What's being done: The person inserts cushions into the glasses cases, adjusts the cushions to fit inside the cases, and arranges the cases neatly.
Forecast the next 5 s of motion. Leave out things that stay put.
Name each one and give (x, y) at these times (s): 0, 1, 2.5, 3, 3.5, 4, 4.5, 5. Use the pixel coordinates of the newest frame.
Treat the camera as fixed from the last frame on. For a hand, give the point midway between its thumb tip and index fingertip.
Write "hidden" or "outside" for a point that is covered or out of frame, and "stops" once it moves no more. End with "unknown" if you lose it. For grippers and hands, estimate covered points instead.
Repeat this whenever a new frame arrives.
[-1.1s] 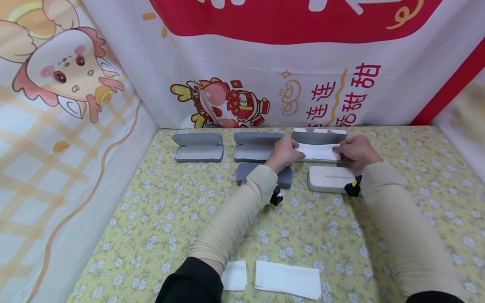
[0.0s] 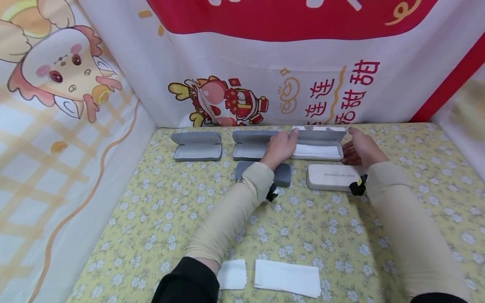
left hand: (290, 141) (296, 130) (288, 154) (289, 164) (283, 181) (278, 204) (277, 231) (274, 254)
right hand: (340, 138) (338, 140) (345, 146) (340, 162) (334, 182) (330, 209) (319, 226) (313, 249)

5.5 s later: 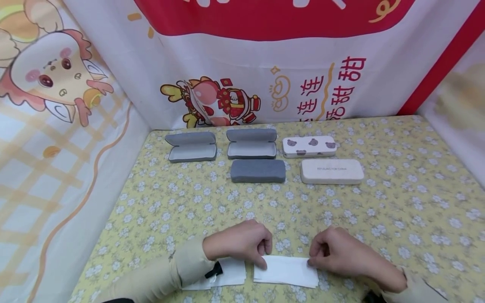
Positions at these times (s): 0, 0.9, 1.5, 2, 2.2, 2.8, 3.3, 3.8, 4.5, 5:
white folded cloth cushion: (286, 271) (286, 266) (285, 237) (281, 209) (276, 197) (264, 174) (257, 160) (253, 152) (250, 147) (251, 146)
left hand: (264, 261) (261, 259) (259, 238) (255, 211) (248, 199) (235, 175) (232, 161) (228, 151) (228, 144) (230, 144)
right hand: (304, 261) (306, 260) (304, 238) (299, 205) (295, 193) (283, 170) (275, 156) (270, 151) (265, 144) (267, 145)

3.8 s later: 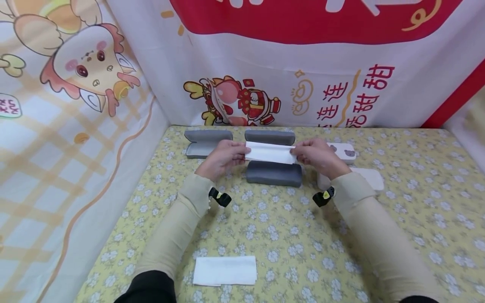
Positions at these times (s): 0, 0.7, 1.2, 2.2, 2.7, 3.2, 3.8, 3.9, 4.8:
gray glasses case: (270, 141) (270, 141) (270, 141) (270, 141) (270, 141) (268, 145) (268, 146) (268, 146) (267, 151)
left hand: (246, 150) (246, 144) (247, 144) (247, 150) (241, 147) (238, 137) (240, 138) (241, 137) (241, 153)
right hand: (288, 154) (283, 146) (284, 148) (283, 150) (289, 149) (293, 141) (289, 140) (290, 141) (292, 150)

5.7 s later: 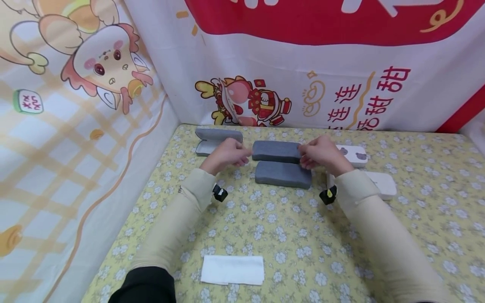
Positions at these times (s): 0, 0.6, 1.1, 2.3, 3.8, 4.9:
white folded cloth cushion: (233, 269) (233, 269) (233, 269) (233, 269) (239, 257) (239, 202)
left hand: (247, 156) (243, 173) (243, 192) (227, 249) (213, 256) (214, 201)
right hand: (295, 153) (288, 169) (280, 191) (262, 246) (262, 249) (261, 199)

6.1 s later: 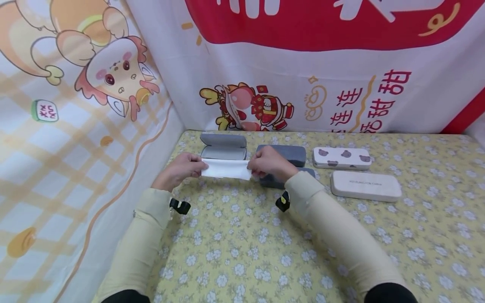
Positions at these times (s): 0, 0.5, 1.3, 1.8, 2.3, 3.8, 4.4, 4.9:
white folded cloth cushion: (227, 169) (222, 160) (223, 150) (223, 150) (222, 152) stops
left hand: (202, 168) (200, 158) (202, 147) (201, 146) (201, 150) (194, 144) (198, 145) (199, 148)
right hand: (247, 170) (243, 161) (243, 151) (240, 152) (240, 151) (243, 142) stops

